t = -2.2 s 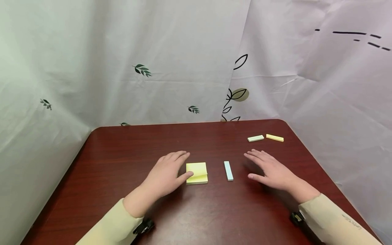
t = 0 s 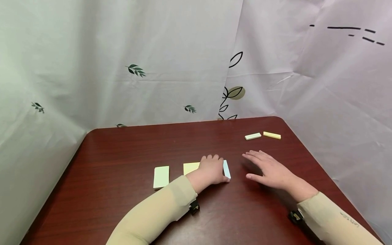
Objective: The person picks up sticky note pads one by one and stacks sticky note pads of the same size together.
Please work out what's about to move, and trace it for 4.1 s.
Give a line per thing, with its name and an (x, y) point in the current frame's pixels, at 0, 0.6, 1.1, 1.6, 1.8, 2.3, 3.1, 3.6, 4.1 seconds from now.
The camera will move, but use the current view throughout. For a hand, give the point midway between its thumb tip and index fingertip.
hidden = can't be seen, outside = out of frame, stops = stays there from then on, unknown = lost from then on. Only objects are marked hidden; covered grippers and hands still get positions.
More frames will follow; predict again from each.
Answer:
narrow pale green sticky note pad: (253, 136) (253, 136) (253, 136) (253, 136) (253, 136) (252, 137) (251, 138) (250, 140) (247, 147)

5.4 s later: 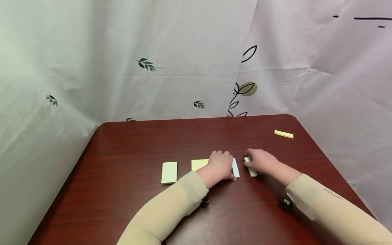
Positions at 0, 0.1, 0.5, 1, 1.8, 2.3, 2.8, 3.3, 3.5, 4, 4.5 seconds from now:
right hand: (243, 162) (243, 162) (245, 159) (248, 173) (252, 175) (251, 174) (250, 172) (247, 162) (248, 163) (247, 165) (248, 161)

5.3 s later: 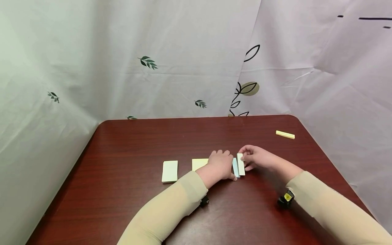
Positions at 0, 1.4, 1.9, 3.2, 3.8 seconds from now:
right hand: (239, 158) (233, 161) (233, 161) (234, 159) (258, 141)

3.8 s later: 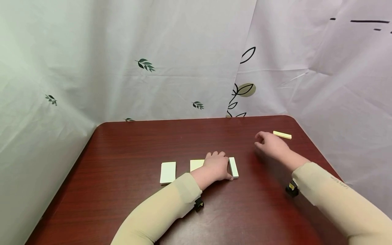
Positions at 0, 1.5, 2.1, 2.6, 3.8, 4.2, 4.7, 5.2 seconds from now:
narrow yellow sticky note pad: (282, 135) (280, 134) (274, 137) (262, 148) (248, 166) stops
right hand: (255, 142) (284, 136) (276, 140) (262, 150) (246, 165) (246, 163) (250, 169) (250, 174)

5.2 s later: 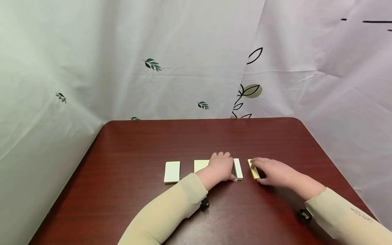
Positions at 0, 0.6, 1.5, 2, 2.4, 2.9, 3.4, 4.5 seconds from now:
narrow yellow sticky note pad: (254, 169) (253, 169) (253, 169) (253, 169) (253, 169) (253, 169) (254, 169) (241, 164)
right hand: (254, 176) (254, 176) (255, 176) (253, 169) (250, 166) (251, 169) (253, 168) (238, 160)

